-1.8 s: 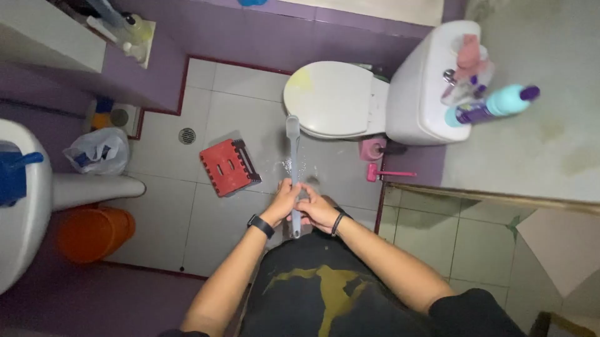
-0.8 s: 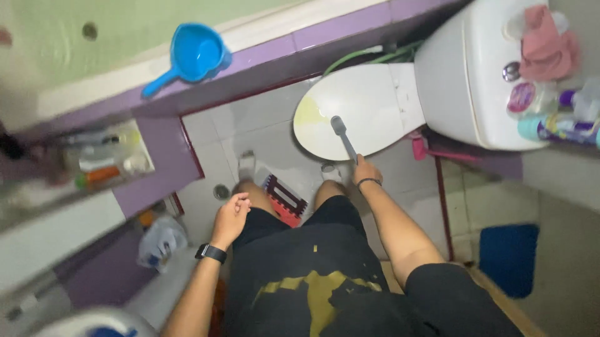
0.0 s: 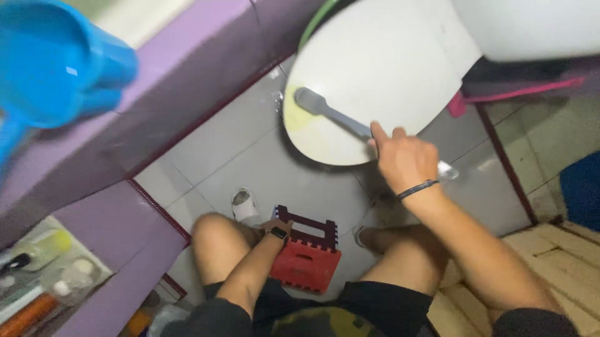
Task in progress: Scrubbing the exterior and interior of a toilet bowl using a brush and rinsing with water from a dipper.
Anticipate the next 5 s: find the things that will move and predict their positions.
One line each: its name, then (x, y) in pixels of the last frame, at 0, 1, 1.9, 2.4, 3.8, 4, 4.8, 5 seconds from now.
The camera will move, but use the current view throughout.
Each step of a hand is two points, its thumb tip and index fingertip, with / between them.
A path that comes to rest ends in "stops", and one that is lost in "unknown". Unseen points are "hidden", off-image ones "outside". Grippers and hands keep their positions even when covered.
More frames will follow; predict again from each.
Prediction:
grey long-handled scrub brush: (366, 131) (358, 167) (337, 215) (350, 178) (286, 164) (291, 159) (306, 215) (319, 214)
left hand: (292, 221)/(270, 223) (290, 211)/(282, 211) (294, 240)/(291, 238) (300, 232)/(296, 230) (268, 218)/(264, 225) (268, 218)/(265, 223) (276, 208)/(272, 209) (277, 201)/(276, 197)
right hand: (375, 144)/(375, 129) (370, 184)/(357, 161) (343, 235)/(340, 213) (357, 194)/(350, 172) (287, 167)/(286, 162) (293, 168)/(293, 154) (315, 221)/(316, 221) (328, 226)/(327, 216)

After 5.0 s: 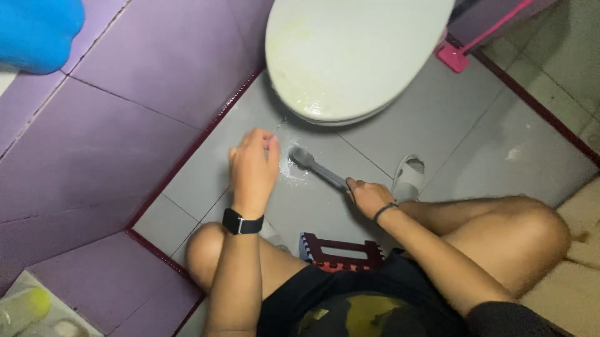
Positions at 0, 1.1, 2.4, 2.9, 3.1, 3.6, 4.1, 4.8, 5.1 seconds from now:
grey long-handled scrub brush: (339, 182) (403, 127) outside outside outside outside outside outside outside
left hand: (273, 139)/(271, 140) (233, 142)/(236, 134) (278, 107)/(278, 121) (317, 101)/(312, 114) (325, 97)/(321, 109) (314, 94)/(311, 109) (318, 102)/(314, 117) (328, 103)/(322, 117) (330, 101)/(324, 115)
right hand: (354, 193)/(350, 182) (410, 152)/(415, 133) outside outside outside outside outside outside outside

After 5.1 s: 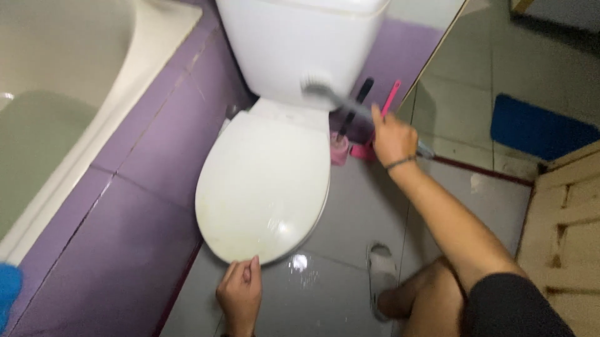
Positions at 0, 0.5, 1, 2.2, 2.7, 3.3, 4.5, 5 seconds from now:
grey long-handled scrub brush: (366, 114) (285, 86) (290, 110) (396, 69) (389, 82) (338, 191) (307, 228) (307, 231)
blue plastic water dipper: (8, 292) (8, 292) (8, 292) (8, 292) (8, 292) (8, 292) outside outside
left hand: (256, 260)/(255, 274) (242, 265)/(243, 275) (229, 279)/(227, 306) (258, 266)/(250, 298) (263, 269)/(269, 267) (225, 288)/(238, 273) outside outside
right hand: (384, 129)/(375, 106) (301, 94)/(294, 78) (298, 117)/(297, 118) (396, 73)/(387, 92) (390, 82)/(379, 105) (351, 201)/(347, 193) (334, 239)/(313, 218) (315, 242)/(312, 224)

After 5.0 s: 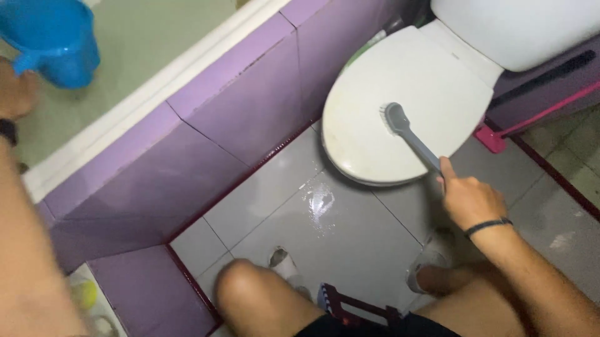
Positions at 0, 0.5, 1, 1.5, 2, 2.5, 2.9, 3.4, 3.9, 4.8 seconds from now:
grey long-handled scrub brush: (437, 166) (422, 158) (426, 166) (443, 181) (386, 135) (404, 146) (405, 138) (439, 186) (457, 212) (456, 179)
blue plastic water dipper: (54, 37) (150, 64) (142, 35) (196, 47) (302, 157) (316, 117) (323, 109) (325, 128) (343, 137) (394, 73)
left hand: (26, 66)/(17, 72) (136, 89)/(126, 82) (119, 49)/(94, 62) (148, 87)/(116, 121) (270, 177)/(247, 179) (292, 145)/(274, 151) (302, 142)/(286, 140) (301, 162)/(286, 161) (312, 174)/(302, 164) (356, 92)/(361, 88)
right hand: (443, 178)/(443, 163) (424, 177)/(430, 156) (429, 181)/(433, 162) (454, 200)/(453, 192) (396, 138)/(386, 130) (419, 151)/(405, 143) (416, 148)/(406, 134) (457, 209)/(442, 184) (477, 238)/(467, 211) (483, 197)/(467, 176)

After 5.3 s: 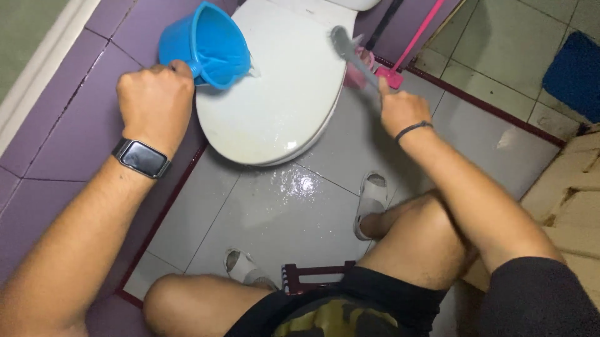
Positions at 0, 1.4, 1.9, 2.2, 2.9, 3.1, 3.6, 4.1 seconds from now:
grey long-handled scrub brush: (373, 81) (268, 49) (259, 93) (278, 81) (266, 37) (291, 65) (290, 127) (294, 131)
blue plastic water dipper: (208, 47) (148, 52) (156, 43) (177, 14) (60, 32) outside outside outside
left hand: (160, 92)/(171, 87) (95, 108)/(101, 85) (118, 86)/(127, 80) (158, 72)/(167, 37) (33, 99)/outside outside outside outside
right hand: (391, 100)/(381, 78) (284, 64)/(274, 38) (273, 105)/(263, 81) (295, 89)/(280, 71) (282, 56)/(274, 37) (297, 76)/(301, 64) (297, 142)/(296, 125) (300, 144)/(297, 126)

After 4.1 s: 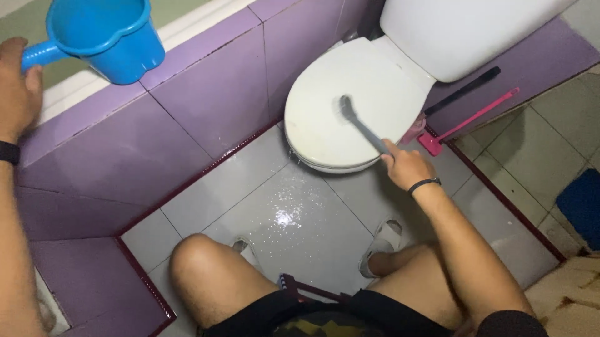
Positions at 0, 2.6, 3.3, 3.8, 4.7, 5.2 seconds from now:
grey long-handled scrub brush: (381, 146) (391, 142) (414, 181) (349, 146) (301, 175) (316, 187)
blue plastic water dipper: (106, 36) (107, 34) (107, 34) (107, 34) (4, 11) (117, 48)
left hand: (39, 68)/(25, 43) (314, 103)/(286, 89) (276, 139)/(278, 136) (265, 136)/(264, 125) outside (90, 52)/(91, 61)
right hand: (384, 158)/(382, 144) (395, 158)/(396, 143) (421, 197)/(421, 184) (363, 165)/(356, 147) (310, 185)/(309, 172) (330, 202)/(331, 187)

